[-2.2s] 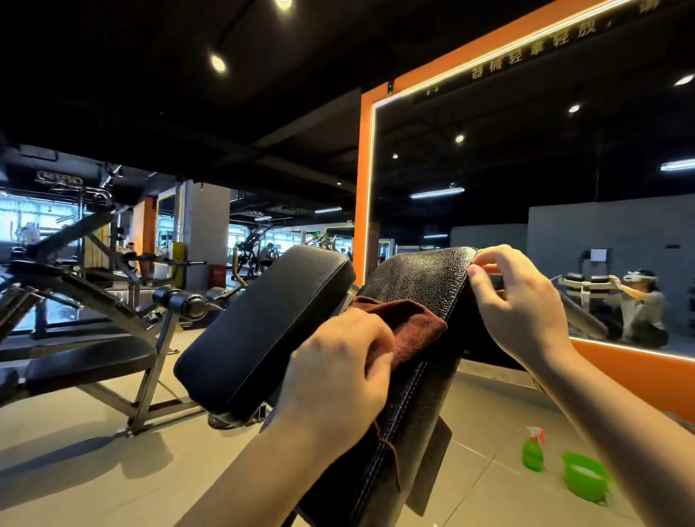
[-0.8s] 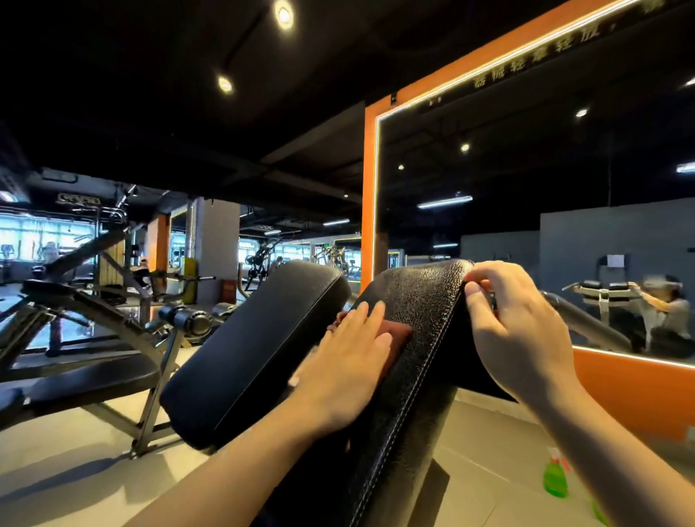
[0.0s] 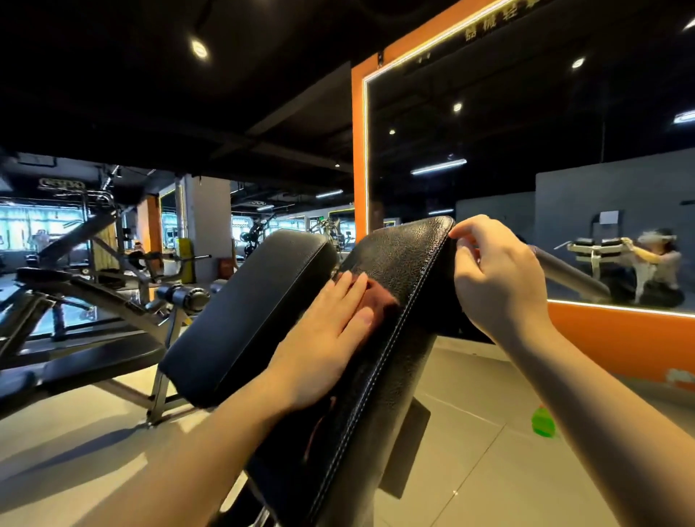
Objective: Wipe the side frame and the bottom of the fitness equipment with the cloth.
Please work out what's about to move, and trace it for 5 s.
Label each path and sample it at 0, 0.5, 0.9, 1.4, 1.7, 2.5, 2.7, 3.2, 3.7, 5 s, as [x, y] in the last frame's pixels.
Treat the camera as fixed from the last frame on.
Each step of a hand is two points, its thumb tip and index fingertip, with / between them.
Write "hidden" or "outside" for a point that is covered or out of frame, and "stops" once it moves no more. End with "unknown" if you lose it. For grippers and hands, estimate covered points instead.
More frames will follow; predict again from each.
reddish-brown cleaning cloth: [371, 303] [404, 315] [456, 214] [382, 286] [346, 329] [401, 248] [360, 345] outside outside outside
left hand: [371, 313]/[368, 270] [401, 296]/[408, 256] [451, 208]/[451, 216] [384, 304]/[383, 258] [350, 346]/[364, 304] [401, 254]/[399, 231] [361, 368]/[369, 313] [355, 490]/[341, 383] outside/[407, 519] [335, 510]/[336, 464]
right hand: [463, 240]/[449, 237] [462, 244]/[449, 240] [473, 241]/[456, 231] [464, 249]/[448, 247] [462, 247]/[445, 245] [461, 258]/[445, 253] [422, 325]/[416, 310] [390, 457]/[384, 461] outside/[413, 509] [403, 516]/[393, 480]

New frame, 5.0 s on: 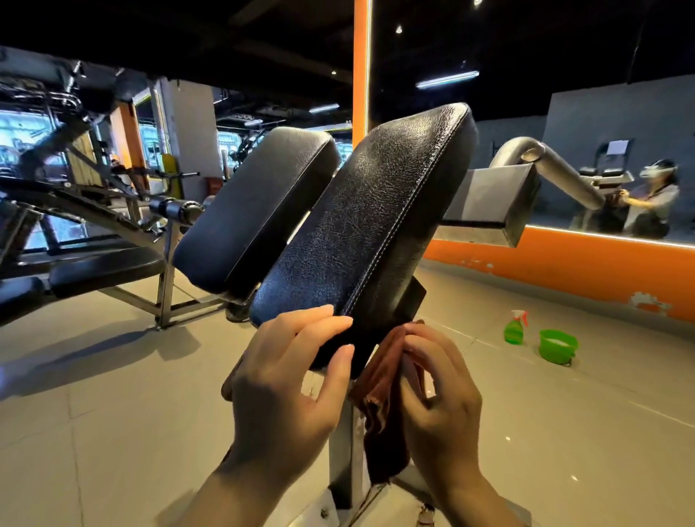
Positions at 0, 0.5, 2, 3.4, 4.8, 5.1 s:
reddish-brown cleaning cloth: [386, 397] [394, 456] [397, 373] [340, 295] [419, 152] [363, 196]
left hand: [347, 344]/[347, 314] [407, 400]/[403, 344] [277, 272]/[293, 262] [343, 258]/[331, 223] [423, 111]/[421, 134] [381, 148]/[382, 147]
right hand: [400, 357]/[393, 335] [384, 341]/[374, 317] [514, 269]/[480, 269] [416, 201]/[428, 186] [473, 188]/[463, 169] [472, 198]/[456, 179]

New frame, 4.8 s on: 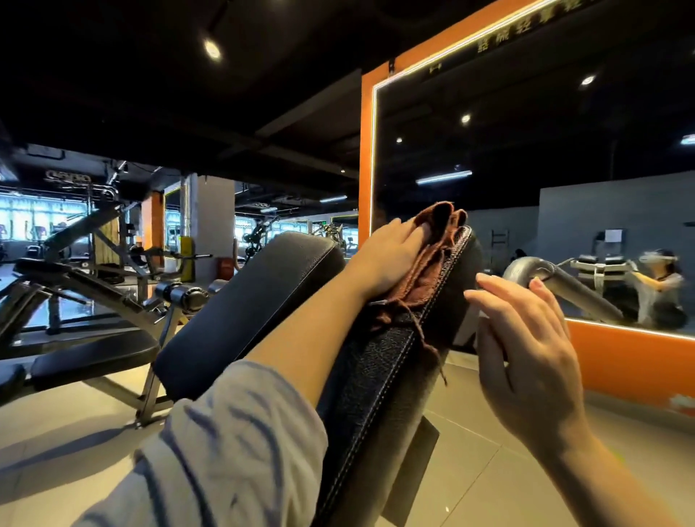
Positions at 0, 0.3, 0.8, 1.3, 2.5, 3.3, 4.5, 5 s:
reddish-brown cleaning cloth: [421, 264] [363, 310] outside outside [391, 429] [379, 443] [372, 456] [364, 502]
left hand: [423, 227]/[422, 245] [381, 266]/[382, 259] outside/[310, 438] outside [353, 497]/[350, 465] outside/[326, 475] outside/[318, 482] outside/[317, 490]
right hand: [483, 316]/[469, 293] [483, 329]/[463, 303] outside/[402, 462] outside [388, 417]/[395, 396] [358, 446]/[365, 421] [373, 446]/[379, 423] [354, 485]/[375, 462]

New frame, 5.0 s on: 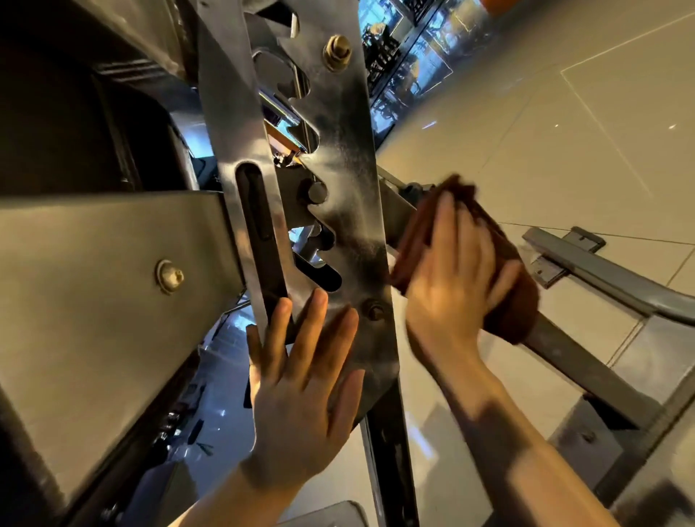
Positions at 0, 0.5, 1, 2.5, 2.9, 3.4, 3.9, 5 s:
reddish-brown cleaning cloth: [464, 261] [530, 316] [562, 344] [616, 389] [505, 261] [573, 356] [619, 390] [489, 259]
right hand: [434, 252]/[454, 203] [491, 303]/[522, 250] [528, 335]/[566, 292] [590, 364]/[619, 347] [461, 268]/[481, 224] [543, 332]/[574, 308] [592, 377]/[623, 355] [463, 272]/[440, 260]

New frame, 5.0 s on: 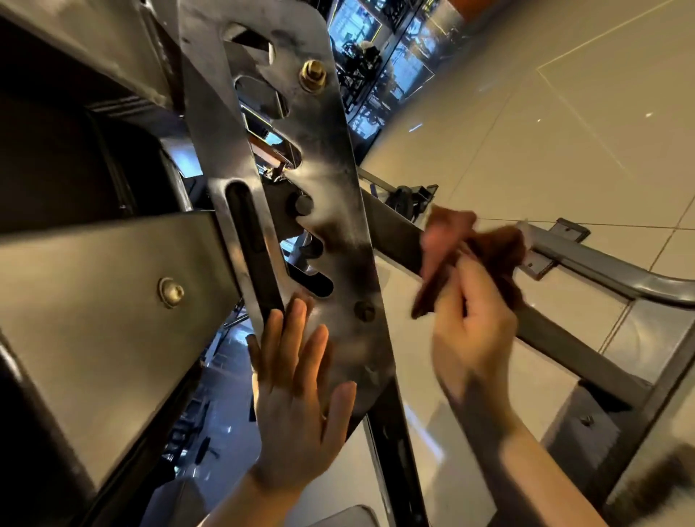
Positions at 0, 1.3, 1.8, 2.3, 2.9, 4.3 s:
reddish-brown cleaning cloth: [469, 255] [373, 196] [505, 302] [405, 353] [414, 353] outside
left hand: [344, 369]/[324, 312] [331, 368]/[324, 314] [330, 363]/[328, 314] [325, 362]/[321, 313] [329, 361]/[327, 317] outside
right hand: [446, 270]/[425, 260] [331, 223]/[331, 170] [499, 312]/[480, 294] [352, 388]/[349, 341] [362, 379]/[361, 336] outside

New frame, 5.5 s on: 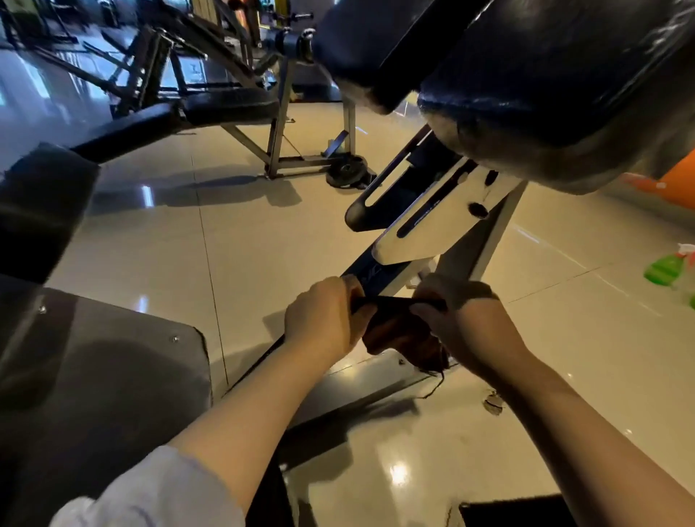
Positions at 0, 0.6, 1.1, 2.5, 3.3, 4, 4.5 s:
reddish-brown cleaning cloth: [402, 331] [387, 298] [439, 333] [325, 340] [323, 340] [355, 314] [378, 296]
left hand: [376, 298]/[362, 291] [366, 273]/[363, 280] [406, 287]/[395, 285] [340, 322]/[322, 307] [351, 325]/[333, 303] unknown
right hand: [412, 300]/[410, 293] [392, 269]/[392, 266] [446, 296]/[449, 298] [436, 269]/[426, 212] [455, 273]/[451, 214] unknown

